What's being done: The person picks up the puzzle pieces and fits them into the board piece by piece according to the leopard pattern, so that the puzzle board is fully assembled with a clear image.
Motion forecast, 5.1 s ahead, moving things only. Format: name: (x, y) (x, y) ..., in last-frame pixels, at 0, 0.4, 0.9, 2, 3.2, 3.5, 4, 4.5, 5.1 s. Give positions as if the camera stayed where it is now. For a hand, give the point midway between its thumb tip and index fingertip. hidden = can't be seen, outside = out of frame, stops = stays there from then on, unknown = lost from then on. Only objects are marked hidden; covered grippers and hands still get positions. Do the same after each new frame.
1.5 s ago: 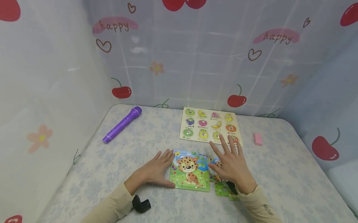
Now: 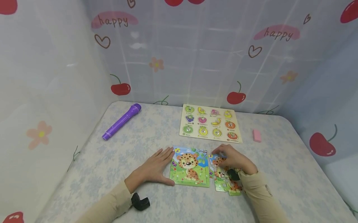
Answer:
puzzle piece with blue sky and leopard ear: (213, 159) (214, 159) (214, 157) (189, 156) (180, 154) stops
right hand: (216, 160) (217, 161) (218, 157) (193, 156) (183, 155) (181, 154) (184, 154) (199, 154) (218, 157)

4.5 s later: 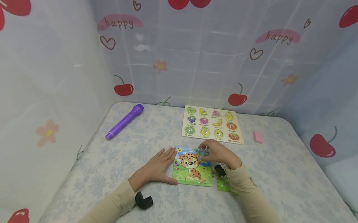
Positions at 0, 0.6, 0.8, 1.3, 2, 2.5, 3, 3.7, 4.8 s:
puzzle piece with spotted leopard forehead: (227, 160) (227, 160) (227, 160) (227, 161) (227, 160) (227, 161) (226, 158) (216, 156) (194, 155)
right hand: (201, 154) (220, 157) (224, 160) (229, 163) (230, 164) (230, 163) (229, 161) (220, 159) (197, 156)

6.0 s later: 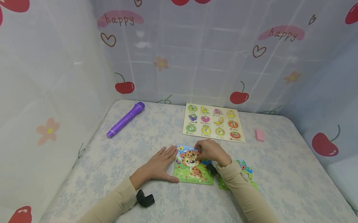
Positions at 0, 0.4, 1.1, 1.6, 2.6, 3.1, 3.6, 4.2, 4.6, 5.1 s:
right hand: (197, 155) (196, 155) (197, 155) (199, 155) (223, 157) (238, 159) (243, 167) stops

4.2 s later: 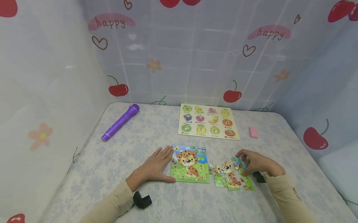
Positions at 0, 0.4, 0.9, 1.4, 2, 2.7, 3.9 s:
right hand: (239, 166) (239, 162) (240, 163) (241, 164) (239, 162) (235, 164) (234, 161)

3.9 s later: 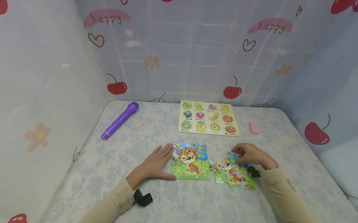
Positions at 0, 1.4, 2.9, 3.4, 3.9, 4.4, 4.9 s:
puzzle piece with sky and green foliage: (233, 157) (223, 151) (200, 151) stops
right hand: (234, 158) (225, 151) (202, 152) (200, 153) (199, 154) (200, 153) (204, 153)

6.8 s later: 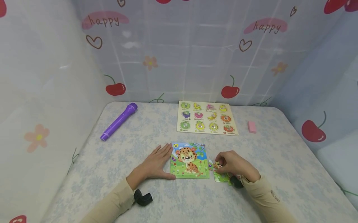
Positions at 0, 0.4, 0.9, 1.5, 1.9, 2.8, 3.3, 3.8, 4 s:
puzzle piece with flowers and leopard cheek: (215, 165) (217, 162) (215, 159) (204, 157) (192, 157) (179, 158) stops
right hand: (218, 167) (220, 164) (218, 161) (206, 159) (196, 160) (183, 162) stops

